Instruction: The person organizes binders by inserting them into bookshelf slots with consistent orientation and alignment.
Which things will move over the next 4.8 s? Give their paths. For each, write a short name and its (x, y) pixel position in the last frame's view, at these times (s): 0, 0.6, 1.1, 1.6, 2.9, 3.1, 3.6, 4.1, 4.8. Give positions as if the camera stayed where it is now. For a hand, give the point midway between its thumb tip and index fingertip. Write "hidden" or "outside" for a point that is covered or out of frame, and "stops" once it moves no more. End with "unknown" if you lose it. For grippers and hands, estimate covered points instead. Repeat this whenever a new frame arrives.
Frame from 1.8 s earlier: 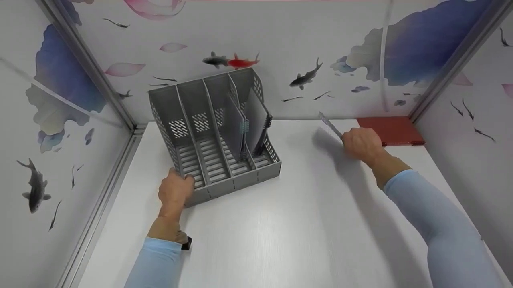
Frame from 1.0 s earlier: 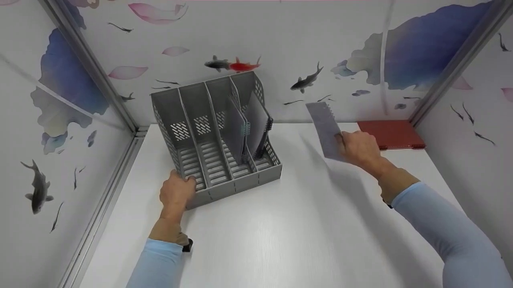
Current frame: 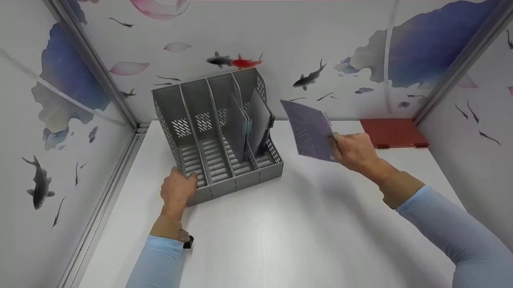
purple spiral notebook: (309, 130) (295, 137) (277, 145) (263, 145) (232, 126) (229, 129) (223, 131) (220, 130) (218, 132)
right hand: (332, 141) (326, 149) (308, 151) (296, 151) (250, 154) (247, 159) (237, 161) (229, 161) (231, 158)

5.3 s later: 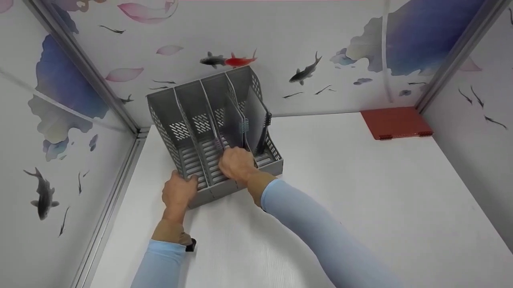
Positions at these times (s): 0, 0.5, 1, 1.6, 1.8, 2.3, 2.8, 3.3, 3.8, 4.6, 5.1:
right hand: (232, 161) (230, 157) (229, 158) (229, 164) (234, 164) (258, 167) (300, 156) (332, 145) (367, 139) (377, 147) (367, 148)

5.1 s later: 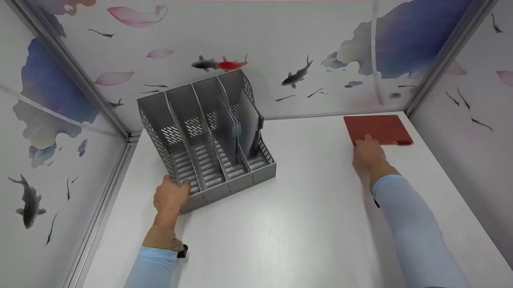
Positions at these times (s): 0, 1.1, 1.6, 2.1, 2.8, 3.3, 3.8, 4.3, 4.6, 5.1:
red spiral notebook: (378, 130) (357, 145) (351, 148) (353, 149) (355, 144) (352, 143) (341, 135) (337, 133) (326, 136) (310, 138)
right hand: (359, 150) (332, 158) (348, 157) (365, 163) (360, 156) (363, 151) (358, 146) (355, 146) (343, 148) (324, 151)

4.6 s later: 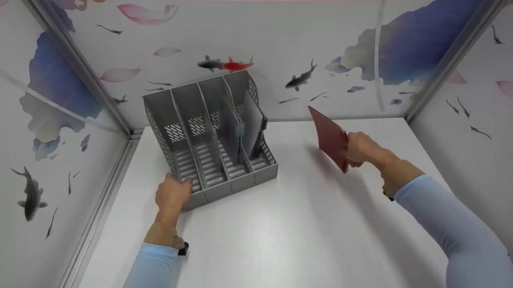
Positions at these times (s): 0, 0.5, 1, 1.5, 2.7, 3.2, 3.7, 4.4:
red spiral notebook: (329, 138) (314, 139) (301, 140) (274, 145) (213, 139) (208, 138) stops
right hand: (344, 151) (326, 154) (314, 153) (287, 153) (232, 163) (220, 161) (221, 165) (223, 159)

